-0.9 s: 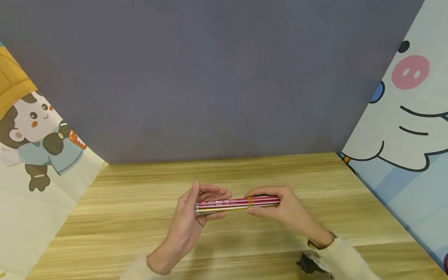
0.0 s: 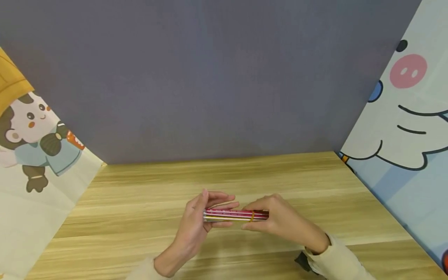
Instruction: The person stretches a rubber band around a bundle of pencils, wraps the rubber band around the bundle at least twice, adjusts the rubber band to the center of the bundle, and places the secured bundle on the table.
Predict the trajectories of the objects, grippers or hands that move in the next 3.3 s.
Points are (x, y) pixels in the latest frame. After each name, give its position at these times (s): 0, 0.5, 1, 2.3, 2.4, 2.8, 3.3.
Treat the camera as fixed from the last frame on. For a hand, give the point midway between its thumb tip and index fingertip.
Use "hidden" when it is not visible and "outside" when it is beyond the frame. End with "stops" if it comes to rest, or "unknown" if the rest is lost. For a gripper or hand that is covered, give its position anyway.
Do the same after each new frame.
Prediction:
rubber-banded bundle of pencils: (237, 215) (235, 210) (237, 214) (234, 207) (235, 208) (236, 211) hidden
left hand: (217, 194) (211, 189) (218, 194) (224, 207) (224, 209) (222, 216) unknown
right hand: (243, 222) (246, 215) (239, 220) (249, 213) (250, 214) (253, 219) unknown

